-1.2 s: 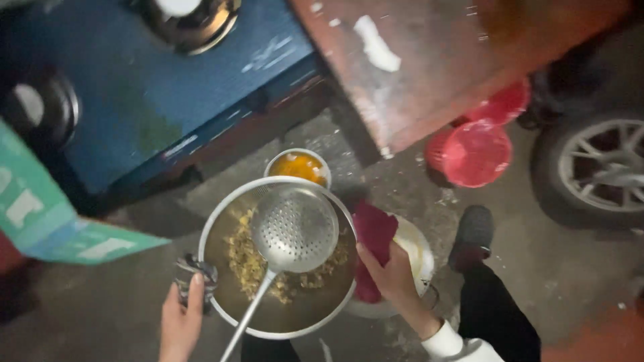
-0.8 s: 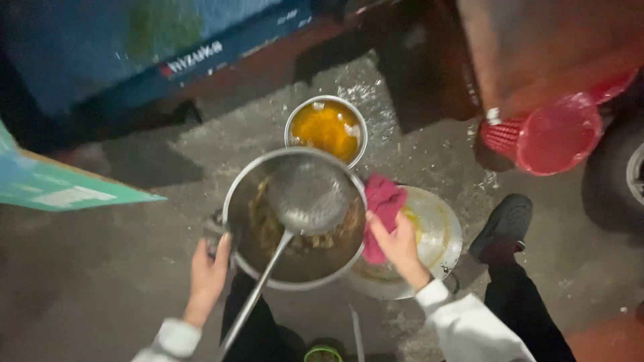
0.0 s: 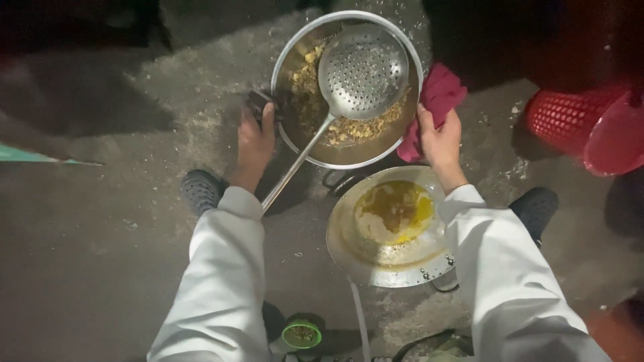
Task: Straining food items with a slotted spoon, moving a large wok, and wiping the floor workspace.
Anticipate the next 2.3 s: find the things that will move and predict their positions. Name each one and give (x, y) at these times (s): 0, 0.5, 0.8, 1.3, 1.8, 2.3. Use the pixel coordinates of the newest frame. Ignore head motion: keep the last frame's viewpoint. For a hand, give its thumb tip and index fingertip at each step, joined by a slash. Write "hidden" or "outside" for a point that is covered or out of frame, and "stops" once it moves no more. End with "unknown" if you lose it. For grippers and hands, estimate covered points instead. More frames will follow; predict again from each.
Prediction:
steel colander bowl with fried food: (347, 90) (346, 117) stops
long metal slotted spoon: (342, 103) (350, 121) (347, 129) (354, 127) (344, 131) (353, 132)
red cloth: (436, 104) (484, 217) (420, 247) (330, 232) (329, 246) (341, 259)
dark grey rag: (258, 107) (266, 218) (285, 210) (308, 217) (306, 227) (309, 251)
left hand: (273, 107)/(258, 112) (274, 223)/(260, 210) (288, 218)/(276, 205) (311, 216)/(302, 209) (314, 245)/(306, 224) (322, 268)/(310, 246)
right hand: (418, 109)/(422, 109) (484, 214)/(491, 213) (416, 242)/(423, 243) (325, 222)/(333, 224) (328, 247)/(323, 245) (335, 274)/(348, 246)

